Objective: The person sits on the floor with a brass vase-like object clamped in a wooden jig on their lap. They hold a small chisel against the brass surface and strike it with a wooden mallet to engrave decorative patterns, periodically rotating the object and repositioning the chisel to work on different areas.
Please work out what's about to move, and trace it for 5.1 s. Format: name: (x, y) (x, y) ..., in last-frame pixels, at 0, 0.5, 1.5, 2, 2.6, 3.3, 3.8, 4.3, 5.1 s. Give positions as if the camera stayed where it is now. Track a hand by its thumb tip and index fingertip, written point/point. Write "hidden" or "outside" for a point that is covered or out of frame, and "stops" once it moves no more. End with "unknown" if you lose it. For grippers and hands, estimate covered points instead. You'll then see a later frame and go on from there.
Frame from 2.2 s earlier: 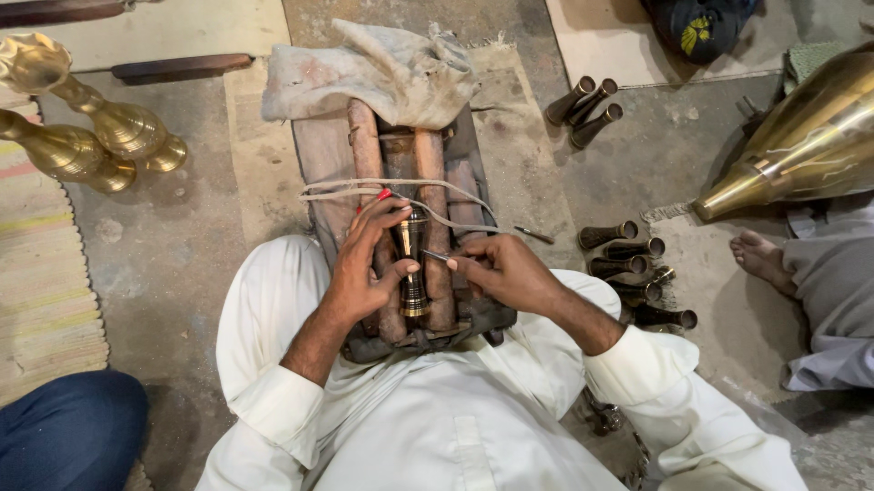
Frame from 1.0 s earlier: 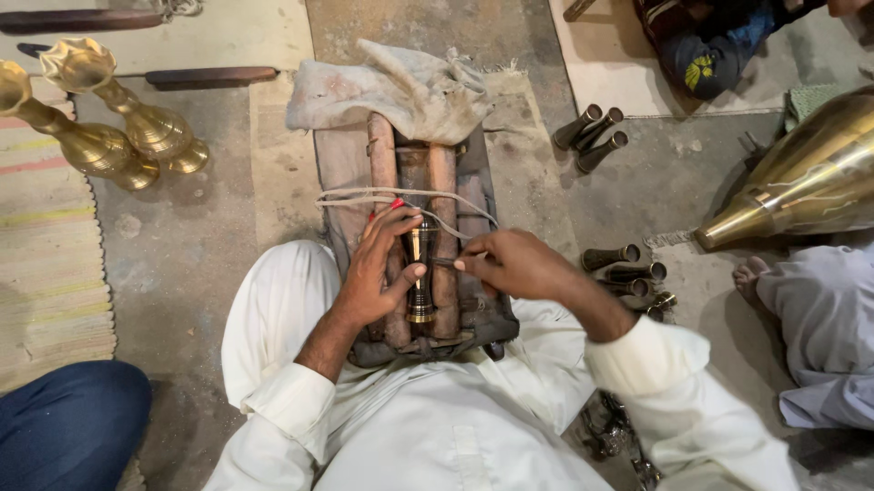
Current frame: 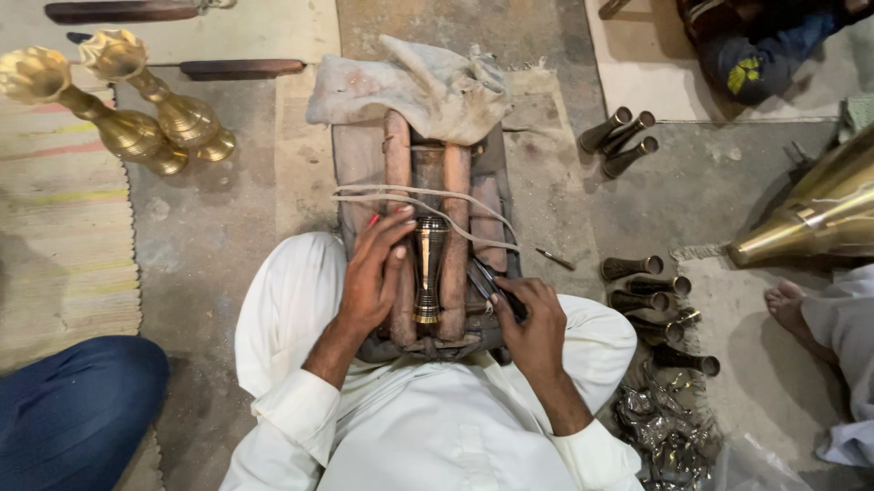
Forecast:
loop of pale cord: (423, 196) (423, 196) (423, 196) (423, 196) (423, 196) (423, 196) (423, 196) (450, 245) (379, 287)
small engraving chisel: hidden hidden (365, 267) (342, 280) (403, 299) (421, 316) (502, 300) hidden hidden
left hand: (400, 247)/(409, 224) (326, 319)/(318, 305) (381, 286)/(378, 240) (331, 268)/(322, 247) (394, 287)/(392, 264) (414, 298)/(413, 275) (397, 237)/(408, 202) (428, 249)/(423, 247) (258, 264)/(255, 248)
right hand: (494, 298)/(499, 278) (505, 293)/(506, 275) (500, 282)/(492, 268) (540, 283)/(534, 271) (503, 295)/(510, 279) (509, 288)/(507, 278) (495, 308)/(489, 294) (495, 273)/(502, 242) (467, 299)/(473, 281)

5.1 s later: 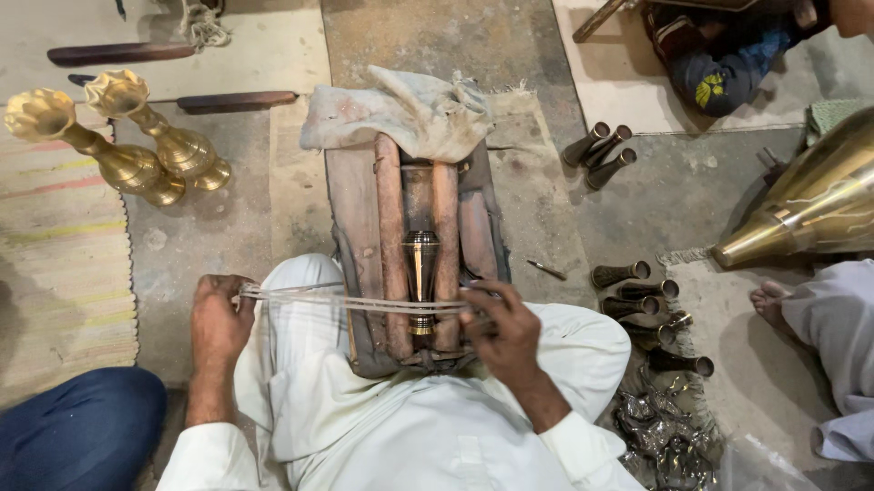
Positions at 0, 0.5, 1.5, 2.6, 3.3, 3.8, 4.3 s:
loop of pale cord: (376, 304) (404, 302) (408, 294) (408, 290) (405, 288) stops
left hand: (255, 287)/(252, 272) (384, 247)/(377, 233) (357, 237)/(363, 222) (355, 231)/(361, 218) (376, 235)/(371, 231) (371, 229)/(366, 227) (343, 243)/(340, 238)
right hand: (463, 312)/(467, 294) (440, 324)/(446, 289) (443, 319)/(450, 286) (444, 313)/(451, 285) stops

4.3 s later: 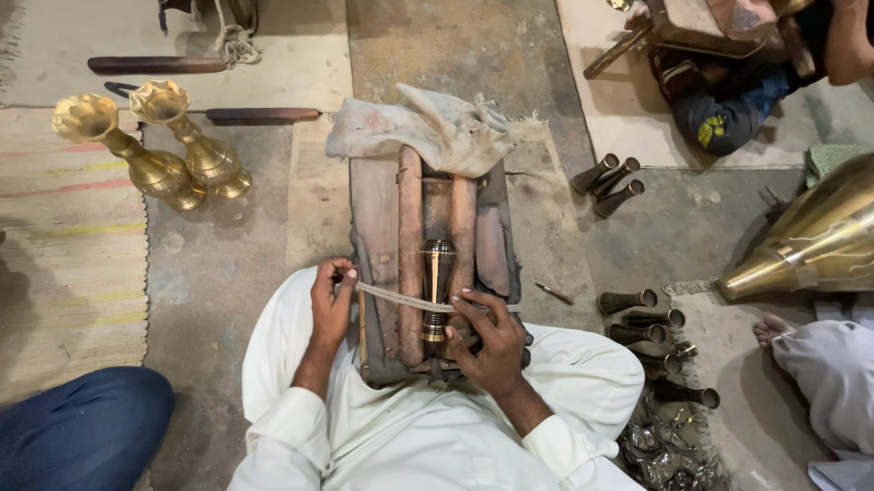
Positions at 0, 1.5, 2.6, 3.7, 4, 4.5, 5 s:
loop of pale cord: (412, 301) (429, 336) (457, 329) stops
small engraving chisel: hidden hidden (419, 322) (395, 263) (394, 270) (407, 268) (423, 263)
dark flat wooden mallet stick: hidden hidden hidden (576, 333) (557, 277) (516, 221) (559, 232)
left hand: (359, 256)/(356, 250) (394, 289)/(390, 269) (415, 318)/(420, 311) (417, 276)/(400, 261) (415, 278)/(398, 263) (430, 276)/(415, 270) (435, 274)/(431, 257)
right hand: (449, 328)/(457, 301) (447, 338)/(456, 322) (504, 316)/(508, 284) (564, 331)/(552, 323) (540, 300)/(538, 278) (520, 220)/(490, 197) (556, 241)/(535, 204)

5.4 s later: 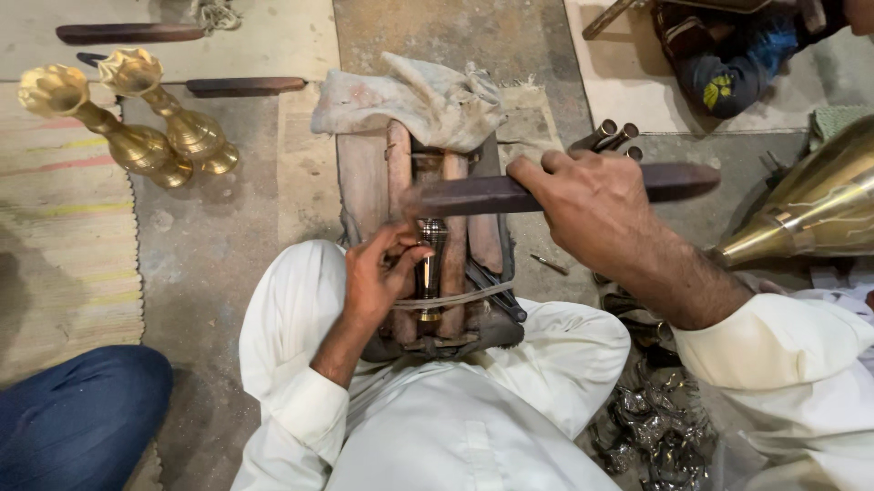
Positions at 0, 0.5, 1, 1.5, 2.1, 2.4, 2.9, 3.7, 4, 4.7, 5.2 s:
small engraving chisel: (412, 235) (397, 244) (411, 234) (428, 231) (456, 244) (460, 246) (367, 222) (466, 232) (467, 239) (441, 232) (410, 238)
dark flat wooden mallet stick: (560, 190) (504, 187) (550, 182) (562, 168) (592, 241) (590, 245) (466, 225) (531, 238) (569, 254) (565, 214) (560, 185)
left hand: (422, 247)/(407, 234) (417, 252)/(400, 248) (431, 249)/(411, 238) (433, 250)/(428, 231) (444, 259)/(451, 239) (448, 262)/(453, 243) (389, 247)/(378, 220) (452, 254)/(456, 228) (453, 255)/(458, 234) (438, 250)/(435, 226) (425, 249)/(401, 244)
right hand: (549, 195)/(518, 165) (511, 185)/(487, 163) (545, 181)/(518, 160) (571, 194)/(566, 151) (592, 256)/(581, 217) (587, 262)/(587, 228) (443, 248)/(459, 217) (513, 262)/(521, 233) (565, 264)/(568, 232) (569, 229)/(564, 191) (533, 182)/(515, 162)

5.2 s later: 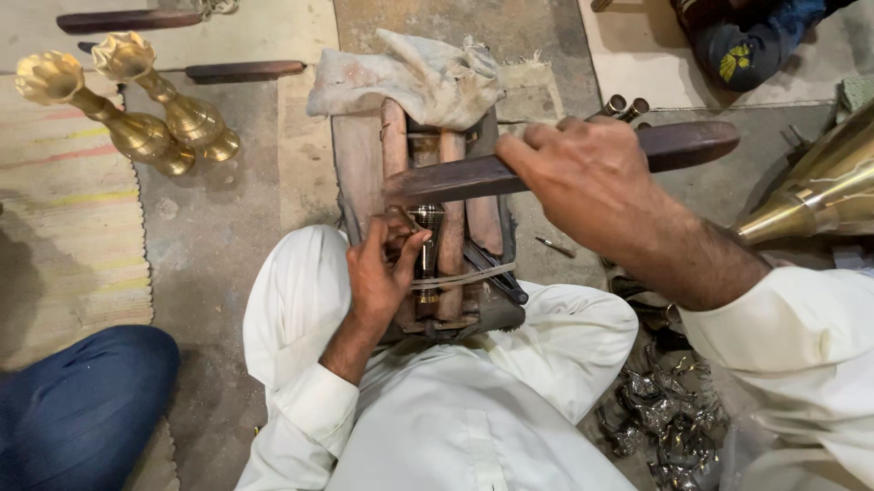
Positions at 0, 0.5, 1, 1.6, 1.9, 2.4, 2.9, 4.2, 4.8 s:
small engraving chisel: (408, 221) (402, 220) (380, 224) (355, 228) (343, 230) (337, 229) (390, 216) (437, 204) (460, 209)
dark flat wooden mallet stick: (560, 162) (540, 158) (538, 183) (510, 200) (480, 210) (432, 202) (528, 194) (564, 158) (583, 205)
left hand: (424, 232)/(400, 227) (422, 231)/(397, 234) (424, 242)/(404, 235) (422, 250)/(402, 247) (379, 237)/(361, 227) (362, 244)/(343, 223) (413, 226)/(392, 221) (442, 222)/(428, 203) (447, 230)/(454, 204)
right hand: (532, 160)/(512, 139) (509, 161)/(495, 142) (515, 184)/(502, 165) (528, 195)/(509, 163) (469, 223)/(469, 191) (404, 230)/(432, 194) (517, 213)/(519, 184) (560, 171)/(555, 141) (583, 216)/(582, 186)

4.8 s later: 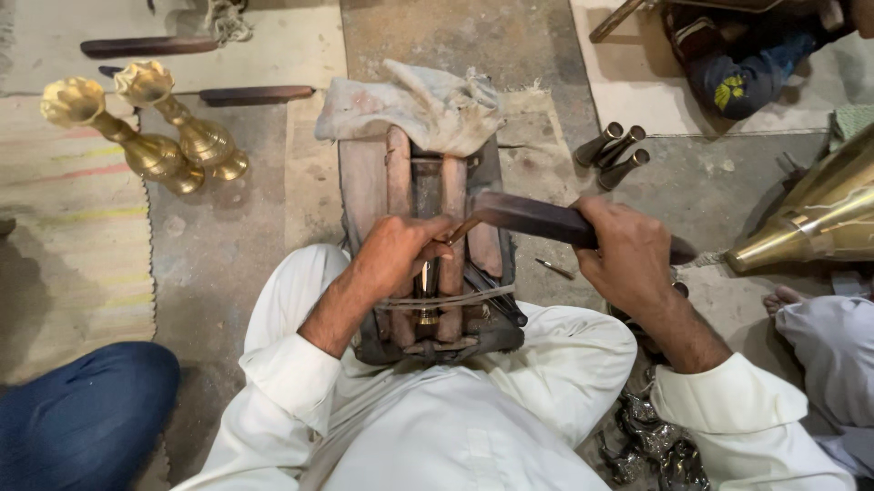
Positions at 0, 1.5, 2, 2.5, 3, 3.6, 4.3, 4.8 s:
small engraving chisel: (462, 230) (413, 229) (391, 230) (390, 236) (392, 241) (419, 246) (453, 234) (478, 238)
dark flat wooden mallet stick: (582, 229) (545, 177) (505, 152) (444, 123) (506, 170) (558, 196) (576, 228) (588, 242)
left hand: (449, 251)/(455, 226) (424, 246)/(412, 229) (416, 242)/(394, 239) (416, 247)/(399, 234) (415, 249)/(398, 242) (434, 253)/(422, 247) (448, 248)/(446, 227) (458, 256)/(467, 238)
right hand: (582, 240)/(580, 210) (540, 178)/(521, 160) (467, 165)/(449, 143) (466, 155)/(442, 103) (509, 183)/(483, 154) (536, 194)/(522, 181) (575, 237)/(572, 210) (571, 262)/(584, 239)

